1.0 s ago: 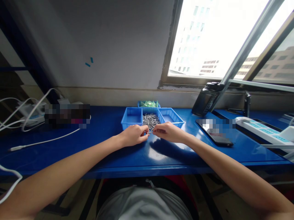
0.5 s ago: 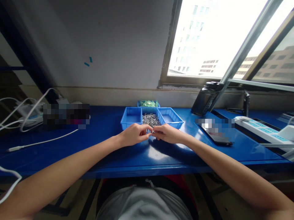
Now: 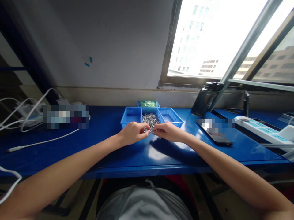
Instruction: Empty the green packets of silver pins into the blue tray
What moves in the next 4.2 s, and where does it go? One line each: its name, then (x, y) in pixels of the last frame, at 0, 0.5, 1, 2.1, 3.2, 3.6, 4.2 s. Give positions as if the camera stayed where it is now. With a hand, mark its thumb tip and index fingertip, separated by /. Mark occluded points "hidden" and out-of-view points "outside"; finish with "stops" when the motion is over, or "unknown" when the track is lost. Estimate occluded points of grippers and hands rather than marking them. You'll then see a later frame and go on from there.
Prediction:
small silver pin: (151, 131) (149, 132) (150, 130) (135, 119) hidden hidden hidden
left hand: (148, 132)/(149, 132) (148, 136)/(147, 136) (149, 132)/(150, 131) (136, 119)/(134, 119) (146, 138)/(146, 137) stops

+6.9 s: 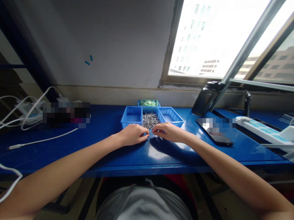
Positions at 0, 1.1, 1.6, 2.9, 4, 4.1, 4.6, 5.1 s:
left hand: (148, 136)/(147, 137) (148, 133)/(146, 135) (150, 134)/(150, 134) (148, 135)/(147, 135) (148, 132)/(146, 133) (148, 131)/(146, 134) (150, 133)/(151, 132) (149, 135)/(149, 135)

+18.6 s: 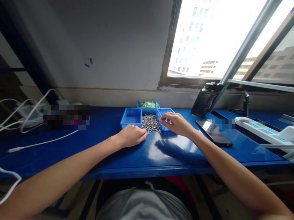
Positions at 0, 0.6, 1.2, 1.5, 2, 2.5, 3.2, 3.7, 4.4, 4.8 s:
right hand: (161, 121)/(161, 123) (161, 124)/(159, 125) (152, 134)/(154, 135) (153, 136)/(152, 135) (154, 138)/(157, 138) (157, 137)/(166, 139) (155, 138)/(159, 138) (154, 137)/(151, 133) (154, 137)/(148, 135) (155, 137)/(147, 135)

